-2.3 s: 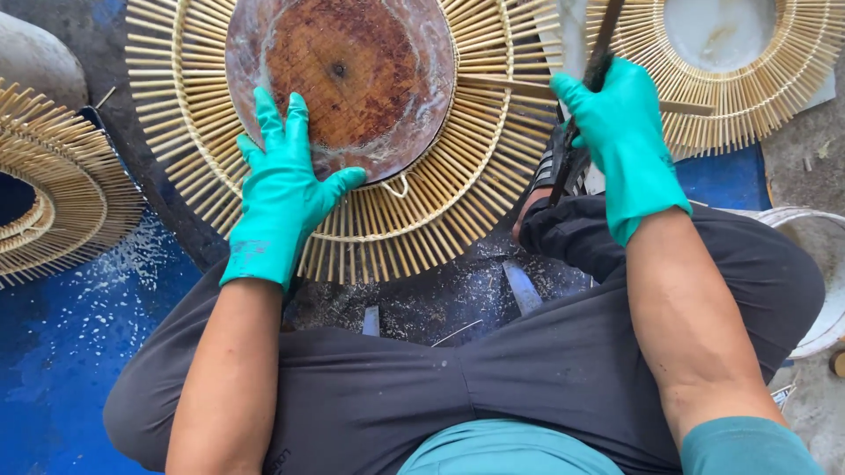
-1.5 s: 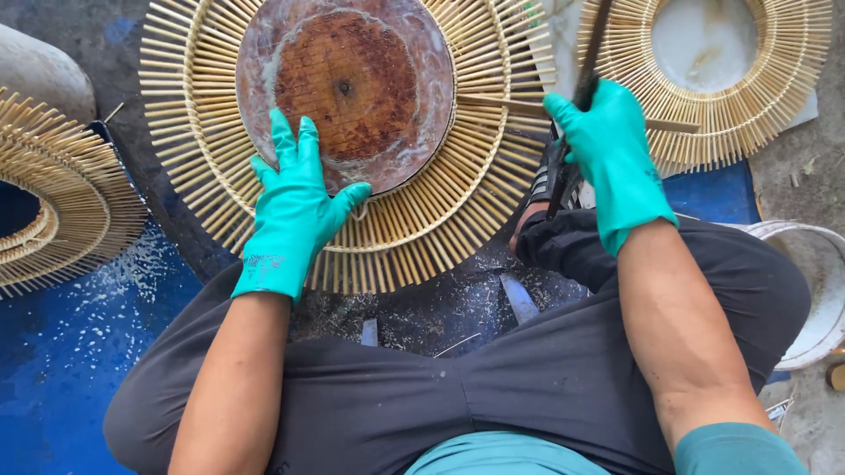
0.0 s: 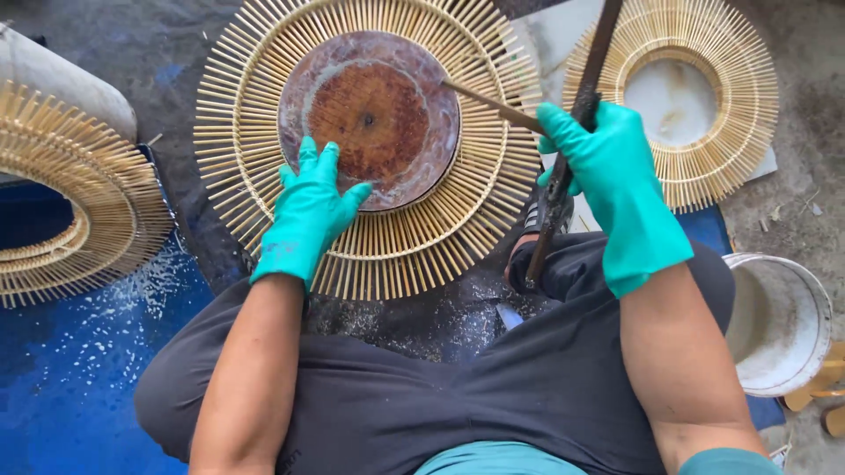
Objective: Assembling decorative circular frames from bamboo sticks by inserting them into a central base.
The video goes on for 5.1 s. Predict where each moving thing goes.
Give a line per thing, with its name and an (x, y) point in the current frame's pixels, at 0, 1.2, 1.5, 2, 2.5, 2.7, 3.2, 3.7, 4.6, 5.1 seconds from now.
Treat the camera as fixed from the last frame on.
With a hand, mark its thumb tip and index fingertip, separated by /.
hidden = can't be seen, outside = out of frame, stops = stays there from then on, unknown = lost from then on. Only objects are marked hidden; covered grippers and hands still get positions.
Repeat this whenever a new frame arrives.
long dark flat metal bar: (576, 135) (554, 141) (620, 117) (586, 117) (596, 122) (586, 125) (559, 280) (541, 272) (533, 265) (588, 213)
thin flat bamboo stick: (528, 121) (497, 187) (571, 141) (555, 141) (560, 147) (554, 149) (530, 250) (519, 248) (511, 237) (550, 201)
left hand: (368, 194)/(332, 140) (424, 198)/(420, 190) (387, 189)/(324, 124) (367, 190)/(319, 116) (380, 194)/(347, 126) (387, 199)/(347, 125) (395, 197)/(346, 130) (391, 192)/(347, 123) (380, 203)/(351, 135) (381, 195)/(349, 134)
right hand: (544, 108)/(550, 126) (530, 172)/(528, 155) (581, 138)/(588, 146) (565, 133)/(574, 141) (574, 138)/(582, 146) (565, 143)/(572, 149) (549, 233)/(534, 225) (531, 239)/(520, 226) (525, 238)/(519, 220) (565, 193)/(573, 174)

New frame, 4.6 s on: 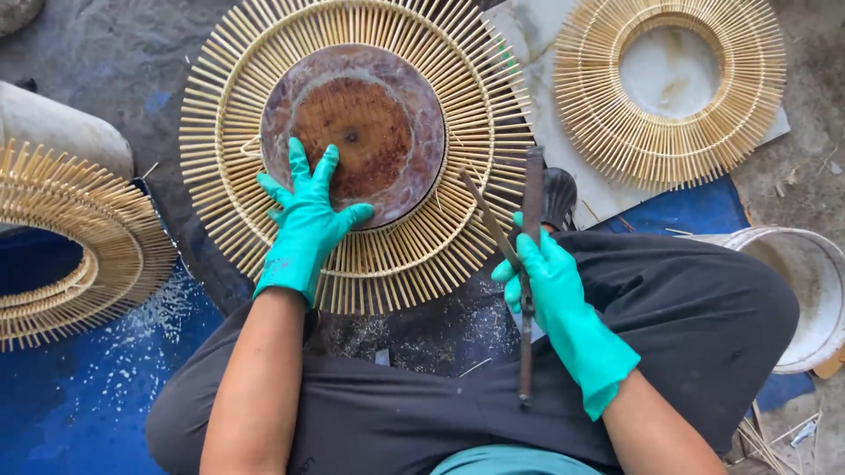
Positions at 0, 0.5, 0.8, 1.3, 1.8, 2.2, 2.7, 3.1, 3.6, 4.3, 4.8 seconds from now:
long dark flat metal bar: (529, 270) (579, 216) (599, 148) (576, 141) (535, 300) (596, 200) (561, 135) (563, 130) (558, 133) (560, 126) (584, 114)
thin flat bamboo stick: (504, 244) (539, 206) (552, 161) (549, 157) (503, 271) (538, 198) (531, 152) (533, 153) (528, 150) (533, 143) (550, 128)
left hand: (370, 222)/(332, 157) (369, 215)/(330, 156) (371, 219)/(322, 150) (373, 219)/(325, 147) (375, 219)/(322, 152) (356, 223)/(326, 162) (366, 226)/(314, 162) (353, 226)/(310, 158) (369, 218)/(304, 158) (359, 225)/(308, 157) (349, 220)/(321, 158)
right hand: (519, 245)/(512, 225) (552, 199)/(561, 176) (556, 147)/(581, 153) (554, 147)/(562, 161) (513, 259)/(502, 247) (560, 194)/(572, 179) (538, 146)/(557, 154) (542, 143)/(558, 155) (535, 139)/(554, 149) (538, 133)/(556, 143) (552, 121)/(569, 133)

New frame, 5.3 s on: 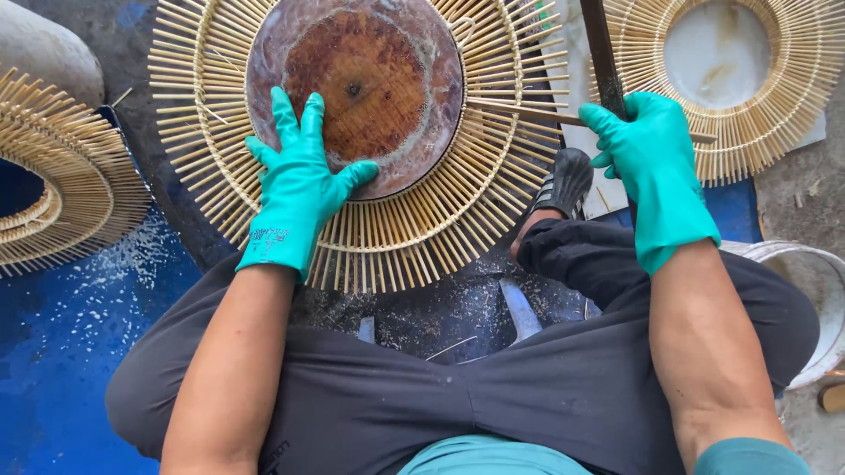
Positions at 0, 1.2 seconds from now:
long dark flat metal bar: (613, 100) (729, 181)
thin flat bamboo stick: (578, 121) (502, 172)
left hand: (372, 173)/(314, 94) (365, 177)/(339, 97)
right hand: (588, 109)/(603, 125) (588, 141)/(585, 136)

